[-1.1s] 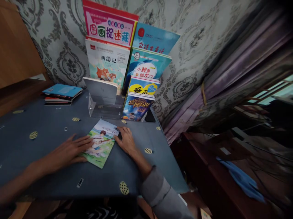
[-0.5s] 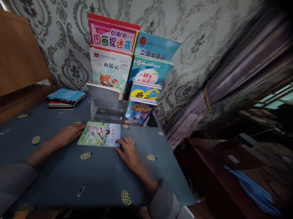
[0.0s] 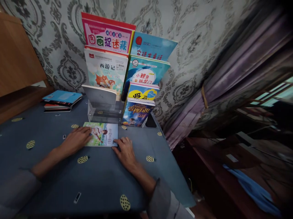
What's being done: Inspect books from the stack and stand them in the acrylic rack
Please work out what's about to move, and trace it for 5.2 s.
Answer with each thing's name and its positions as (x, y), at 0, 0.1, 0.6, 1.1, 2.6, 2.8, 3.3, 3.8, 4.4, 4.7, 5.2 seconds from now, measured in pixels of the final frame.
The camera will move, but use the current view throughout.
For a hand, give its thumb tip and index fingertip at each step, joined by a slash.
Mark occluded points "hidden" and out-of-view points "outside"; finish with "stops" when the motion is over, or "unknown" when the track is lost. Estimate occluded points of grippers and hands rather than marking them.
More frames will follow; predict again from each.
left hand: (91, 136)/(93, 131) (101, 143)/(103, 134) (112, 144)/(115, 139) (112, 143)/(115, 140) (108, 143)/(116, 146) (109, 144)/(116, 145) (93, 130)/(97, 128) (83, 135)/(88, 133) (80, 150)/(84, 145) (80, 150)/(84, 146) (88, 129)/(89, 122)
right hand: (113, 147)/(113, 141) (113, 147)/(113, 141) (121, 143)/(118, 136) (122, 142)/(118, 136) (116, 147)/(116, 133) (117, 147)/(115, 135) (117, 146)/(114, 139) (116, 146)/(113, 139) (83, 157)/(86, 141) (90, 154)/(98, 136) (105, 155)/(110, 139)

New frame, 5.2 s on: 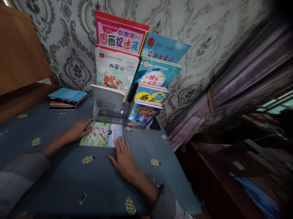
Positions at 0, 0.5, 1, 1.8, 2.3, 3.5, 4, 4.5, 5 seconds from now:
green and pale blue book with a boy playing guitar on the cover: (103, 134) (94, 158) (97, 142) stops
left hand: (93, 129)/(93, 122) (76, 165)/(82, 153) (85, 160)/(91, 143) (99, 134)/(97, 126) (110, 131)/(112, 126) (92, 157)/(97, 142) (94, 142)/(94, 129) (95, 135)/(94, 124) (95, 134)/(93, 125)
right hand: (109, 156)/(114, 140) (112, 154)/(111, 143) (109, 135)/(108, 126) (100, 164)/(105, 144) (99, 164)/(105, 144) (101, 163)/(107, 142) (100, 137)/(102, 128) (100, 143)/(107, 133) (99, 154)/(107, 142)

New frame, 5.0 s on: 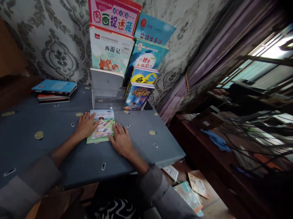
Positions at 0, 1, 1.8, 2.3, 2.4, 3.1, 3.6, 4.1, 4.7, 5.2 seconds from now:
left hand: (99, 120)/(94, 114) (92, 118)/(93, 112) (90, 118)/(92, 112) (91, 119)/(93, 114) (92, 119)/(93, 115) (93, 118)/(92, 113) (89, 117)/(92, 112) (91, 119)/(91, 114) (96, 124)/(91, 118) (92, 119)/(88, 117)
right hand: (108, 135)/(112, 125) (108, 134)/(110, 125) (108, 134)/(111, 124) (108, 134)/(111, 125) (108, 134)/(111, 125) (108, 133)/(108, 124) (98, 118)/(100, 112) (105, 130)/(108, 120) (104, 137)/(107, 123) (106, 142)/(108, 126)

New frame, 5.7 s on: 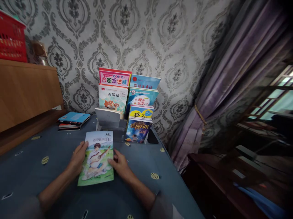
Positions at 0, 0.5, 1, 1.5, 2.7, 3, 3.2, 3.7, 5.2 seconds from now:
green and pale blue book with a boy playing guitar on the cover: (98, 157) (107, 109) (109, 115) (110, 116) (110, 116) (111, 115) (111, 115) (113, 115) (110, 116)
right hand: (106, 160)/(106, 151) (119, 113)/(117, 112) (120, 117)/(117, 115) (119, 120)/(120, 111) (118, 121)/(120, 113) (119, 122)/(120, 113) (119, 122)/(120, 114) (121, 128)/(120, 119) (116, 151)/(114, 142)

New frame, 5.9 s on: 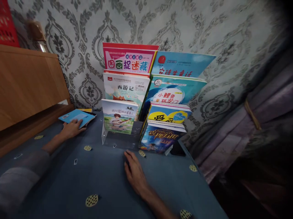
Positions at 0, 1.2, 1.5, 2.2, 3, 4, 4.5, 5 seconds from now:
bright blue paperback with a barcode: (77, 117) (75, 147) (75, 172) (99, 193) (98, 194) (95, 198) stops
left hand: (84, 127)/(82, 122) (54, 169)/(71, 156) (40, 207)/(67, 187) outside/(93, 200) (113, 170)/(118, 158) (114, 167)/(117, 156) (116, 174)/(119, 159) outside/(124, 195)
right hand: (126, 163)/(123, 152) (124, 164)/(120, 156) (122, 167)/(118, 159) (116, 187)/(111, 176) (114, 190)/(109, 177) (117, 170)/(114, 160) (118, 174)/(116, 161) (120, 173)/(117, 161)

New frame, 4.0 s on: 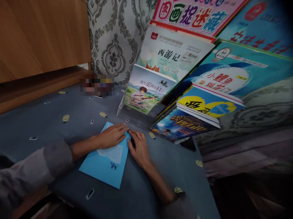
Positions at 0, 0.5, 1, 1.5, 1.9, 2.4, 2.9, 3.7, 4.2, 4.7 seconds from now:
bright blue paperback with a barcode: (107, 153) (107, 154) (108, 153) (106, 154) (107, 151) (107, 153) (108, 152) (108, 153) (108, 153) (107, 162)
left hand: (125, 137)/(130, 129) (127, 143)/(131, 133) (119, 185)/(132, 160) (114, 188)/(127, 168) (117, 182)/(124, 174) (120, 180)/(123, 176) (118, 179)/(122, 175) (118, 169)/(117, 173) (111, 180)/(112, 176) (89, 171)/(103, 160)
right hand: (128, 140)/(126, 131) (128, 144)/(127, 132) (130, 143)/(128, 133) (129, 144)/(126, 135) (128, 145)/(124, 136) (127, 147)/(124, 138) (126, 148)/(122, 139) (113, 177)/(112, 168) (115, 179)/(110, 172) (120, 188)/(116, 179)

